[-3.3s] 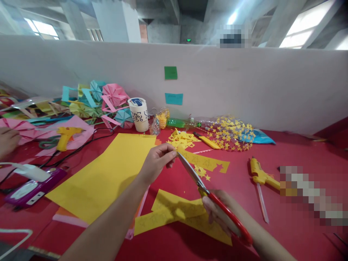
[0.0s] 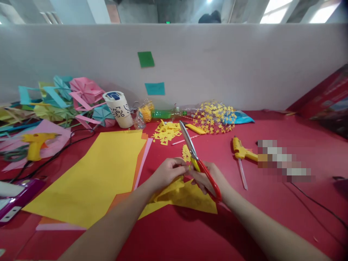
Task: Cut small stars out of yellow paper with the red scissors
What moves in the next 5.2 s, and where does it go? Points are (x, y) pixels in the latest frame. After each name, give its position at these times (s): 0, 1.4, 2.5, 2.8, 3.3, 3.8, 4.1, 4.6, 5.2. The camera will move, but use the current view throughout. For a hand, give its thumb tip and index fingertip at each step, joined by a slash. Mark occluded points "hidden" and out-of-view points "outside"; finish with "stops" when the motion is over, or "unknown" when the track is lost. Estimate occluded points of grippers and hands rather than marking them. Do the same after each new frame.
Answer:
red-handled scissors: (199, 164) (207, 152) (196, 171) stops
yellow paper strip with star cutout: (171, 188) (183, 168) (164, 154) (164, 158) (164, 159) (164, 160) (164, 160) (164, 160) (170, 160)
left hand: (189, 169)/(189, 173) (188, 163)/(186, 162) (167, 144)/(170, 151) (169, 145)/(170, 150) (170, 145)/(170, 151) (168, 145)/(171, 150) (169, 145)/(171, 150) (169, 145)/(171, 150) (163, 145)/(159, 155)
right hand: (185, 170)/(191, 176) (193, 161)/(202, 170) (187, 180)/(201, 184) (186, 179)/(201, 185) stops

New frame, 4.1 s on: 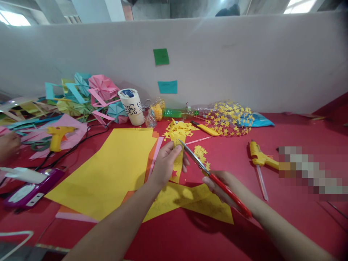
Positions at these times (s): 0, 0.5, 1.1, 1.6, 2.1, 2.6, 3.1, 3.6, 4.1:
yellow paper strip with star cutout: (178, 160) (178, 161) (184, 161) (194, 158) (183, 164) (185, 163) (196, 158) stops
left hand: (184, 145)/(185, 150) (184, 146)/(185, 150) (177, 145)/(173, 155) (179, 147)/(179, 159) (176, 149)/(174, 156) (175, 148)/(173, 155) (180, 146)/(179, 158) (180, 146)/(180, 158) (179, 147)/(177, 157)
right hand: (199, 183)/(215, 190) (198, 182)/(216, 190) (198, 182)/(214, 190) (203, 178)/(213, 193) (201, 181)/(216, 193) (200, 182)/(216, 194) (201, 180)/(210, 196) (198, 178)/(209, 195) (197, 180)/(214, 195)

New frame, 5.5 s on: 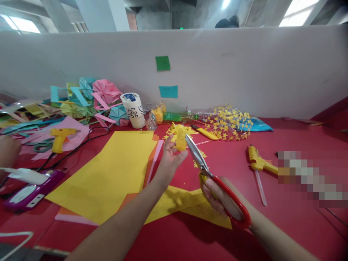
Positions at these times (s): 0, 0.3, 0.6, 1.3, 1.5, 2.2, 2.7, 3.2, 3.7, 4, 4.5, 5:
red-handled scissors: (212, 177) (210, 178) (210, 179) (215, 169) (215, 173) (208, 183) (209, 182) (209, 182) (209, 182) (209, 182) (209, 181) (203, 183)
yellow paper strip with star cutout: (181, 138) (175, 156) (171, 153) (184, 139) (180, 142) (160, 150) (160, 150) (160, 150) (160, 150) (159, 150) (161, 150) (165, 160)
left hand: (184, 149)/(176, 138) (175, 143)/(173, 143) (176, 142)/(172, 143) (185, 152)/(188, 160) (197, 163)/(198, 160) (171, 145)/(174, 158) (172, 145)/(174, 159) (171, 145)/(174, 157) (172, 145)/(174, 158) (172, 145)/(174, 158) (171, 144)/(174, 156) (175, 151)/(180, 159)
right hand: (206, 179)/(210, 197) (198, 180)/(210, 194) (198, 183)/(210, 194) (210, 168)/(212, 190) (212, 171)/(213, 196) (198, 186)/(208, 200) (198, 186)/(209, 200) (195, 185)/(211, 201) (195, 186)/(210, 199) (196, 187)/(210, 200) (195, 189)/(207, 199) (196, 186)/(199, 203)

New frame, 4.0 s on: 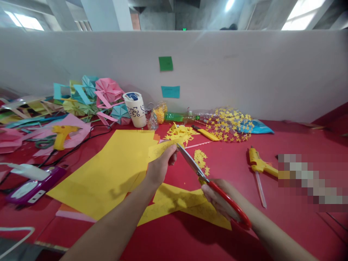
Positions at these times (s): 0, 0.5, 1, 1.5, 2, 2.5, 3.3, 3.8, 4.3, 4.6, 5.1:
red-handled scissors: (209, 183) (209, 182) (203, 184) (202, 185) (202, 186) (204, 185) (205, 184) (207, 183) stops
yellow paper strip with star cutout: (161, 149) (162, 149) (166, 160) (170, 158) (169, 159) (163, 159) (162, 142) (160, 136) stops
left hand: (173, 144)/(175, 157) (173, 144)/(175, 156) (177, 151)/(182, 159) (182, 152)/(182, 154) (184, 152)/(183, 155) (176, 148)/(181, 162) (173, 143)/(174, 156) (174, 142)/(164, 158) (175, 145)/(174, 158) stops
right hand: (197, 187)/(211, 200) (195, 189)/(207, 199) (197, 185)/(200, 203) (195, 186)/(196, 203) (196, 185)/(200, 204) (192, 186)/(203, 203) (193, 185)/(207, 201) (195, 185)/(209, 199) (197, 187)/(211, 200) (198, 187)/(211, 199) (201, 188)/(210, 203)

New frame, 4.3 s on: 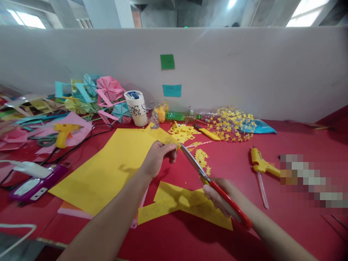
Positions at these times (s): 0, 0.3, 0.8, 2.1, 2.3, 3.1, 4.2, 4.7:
yellow paper strip with star cutout: (162, 135) (162, 135) (163, 136) (165, 136) (165, 136) (164, 141) (165, 147) (164, 146)
left hand: (176, 144)/(175, 157) (175, 145)/(175, 156) (175, 147)/(174, 155) (175, 148)/(172, 155) (175, 148)/(172, 154) (179, 145)/(178, 156) (181, 147)/(180, 163) (179, 147)/(178, 161)
right hand: (198, 187)/(213, 200) (200, 186)/(213, 199) (203, 187)/(211, 203) (203, 184)/(215, 202) (204, 185)/(216, 203) (198, 186)/(210, 201) (198, 186)/(201, 199) (201, 183)/(213, 201)

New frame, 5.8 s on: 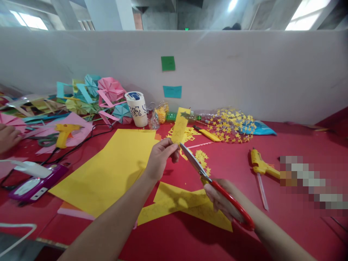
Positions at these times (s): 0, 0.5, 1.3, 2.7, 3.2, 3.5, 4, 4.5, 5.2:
yellow paper strip with star cutout: (180, 127) (184, 128) (186, 132) (177, 133) (177, 132) (180, 131) (195, 138) (198, 151) (197, 153)
left hand: (178, 144)/(178, 151) (179, 145)/(177, 153) (178, 147)/(174, 154) (181, 150)/(181, 159) (180, 150)/(180, 159) (179, 149)/(179, 157) (179, 145)/(177, 150) (178, 145)/(178, 152) (178, 146)/(178, 153)

